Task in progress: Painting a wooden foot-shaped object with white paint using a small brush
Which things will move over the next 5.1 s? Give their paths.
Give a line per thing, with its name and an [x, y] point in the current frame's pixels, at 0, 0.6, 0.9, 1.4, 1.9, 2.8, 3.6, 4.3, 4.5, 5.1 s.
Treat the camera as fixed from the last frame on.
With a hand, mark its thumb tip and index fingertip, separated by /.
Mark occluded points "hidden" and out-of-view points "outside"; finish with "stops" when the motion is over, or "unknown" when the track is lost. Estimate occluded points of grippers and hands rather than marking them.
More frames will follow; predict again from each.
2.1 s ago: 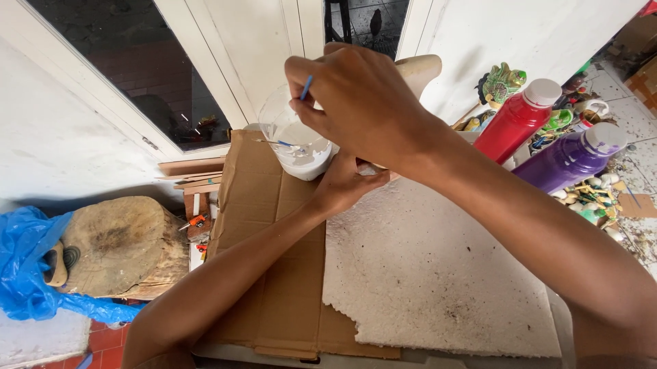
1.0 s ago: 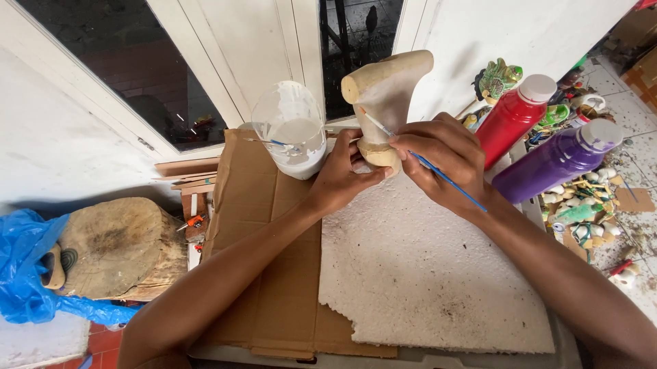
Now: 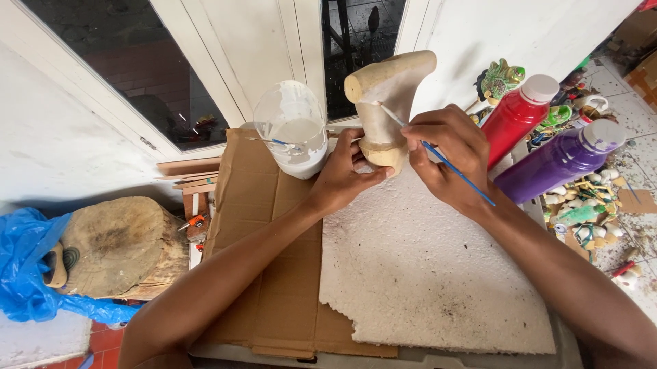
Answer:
small blue-handled paintbrush: [435, 153] [457, 139] [439, 152] [431, 159] [458, 139] [439, 150] [470, 133] [427, 161] [425, 161] [431, 165]
right hand: [412, 134]/[402, 131] [442, 118]/[429, 119] [417, 136]/[407, 137] [409, 143]/[398, 143] [443, 121]/[432, 120] [423, 139]/[406, 132] [459, 110]/[437, 112] [410, 149]/[399, 147] [410, 148]/[398, 147] [415, 149]/[402, 150]

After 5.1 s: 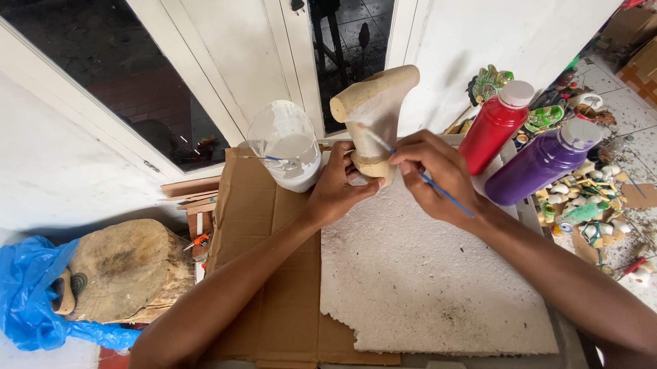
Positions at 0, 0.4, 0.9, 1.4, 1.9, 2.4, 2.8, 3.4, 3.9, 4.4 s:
small blue-handled paintbrush: [419, 172] [446, 146] [448, 148] [439, 159] [449, 149] [463, 148] [442, 167] [462, 147] [495, 127] [439, 168]
right hand: [403, 158]/[390, 160] [437, 124]/[424, 131] [436, 125]/[425, 132] [423, 137]/[413, 141] [437, 129]/[425, 134] [453, 124]/[444, 127] [424, 146]/[415, 145] [436, 137]/[429, 137] [467, 114]/[461, 112] [406, 155]/[405, 151]

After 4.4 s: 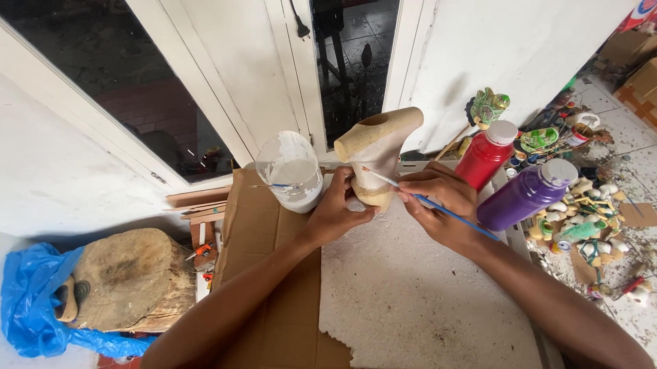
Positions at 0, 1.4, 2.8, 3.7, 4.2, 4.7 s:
wooden foot-shaped carving: [376, 156] [375, 155] [373, 157] [369, 156] [371, 158] [386, 123]
small blue-handled paintbrush: [429, 202] [421, 203] [454, 178] [454, 166] [466, 174] [326, 175]
left hand: [378, 213]/[363, 174] [381, 211]/[362, 176] [377, 212]/[360, 176] [375, 213]/[360, 176] [376, 215]/[361, 178] [369, 211]/[370, 196]
right hand: [400, 188]/[398, 185] [402, 190]/[388, 187] [442, 160]/[429, 165] [442, 151]/[432, 155] [455, 157]/[447, 159] [304, 169]/[316, 176]

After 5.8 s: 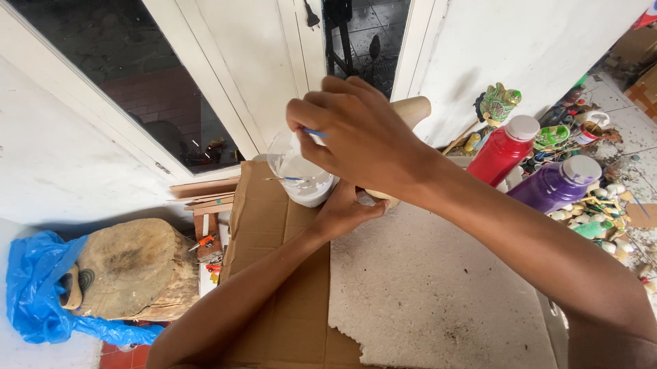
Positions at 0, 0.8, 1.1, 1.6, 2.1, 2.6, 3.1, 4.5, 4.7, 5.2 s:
wooden foot-shaped carving: [404, 119] [383, 150] stops
small blue-handled paintbrush: [310, 132] [482, 173] [476, 168] [476, 175] [477, 174] [475, 175] [480, 172] [476, 178] stops
left hand: [386, 207]/[380, 171] [393, 203]/[372, 167] [394, 201]/[372, 167] [393, 205]/[373, 164] stops
right hand: [306, 132]/[304, 134] [476, 162]/[463, 152] [459, 151]/[455, 148] [461, 155]/[452, 156] [463, 154]/[454, 155] [460, 154]/[450, 155] [470, 154]/[459, 153] [461, 156]/[448, 161] stops

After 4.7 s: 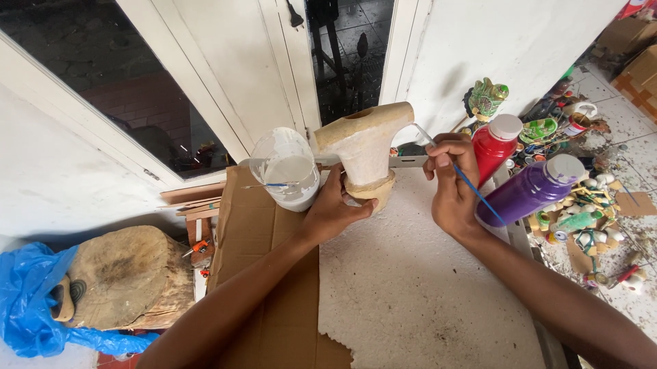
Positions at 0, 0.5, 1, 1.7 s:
small blue-handled paintbrush: [459, 172] [457, 176] [414, 215] [429, 202]
right hand: [445, 152]/[433, 155] [443, 155]/[431, 158] [396, 203]/[378, 197] [412, 193]/[398, 189]

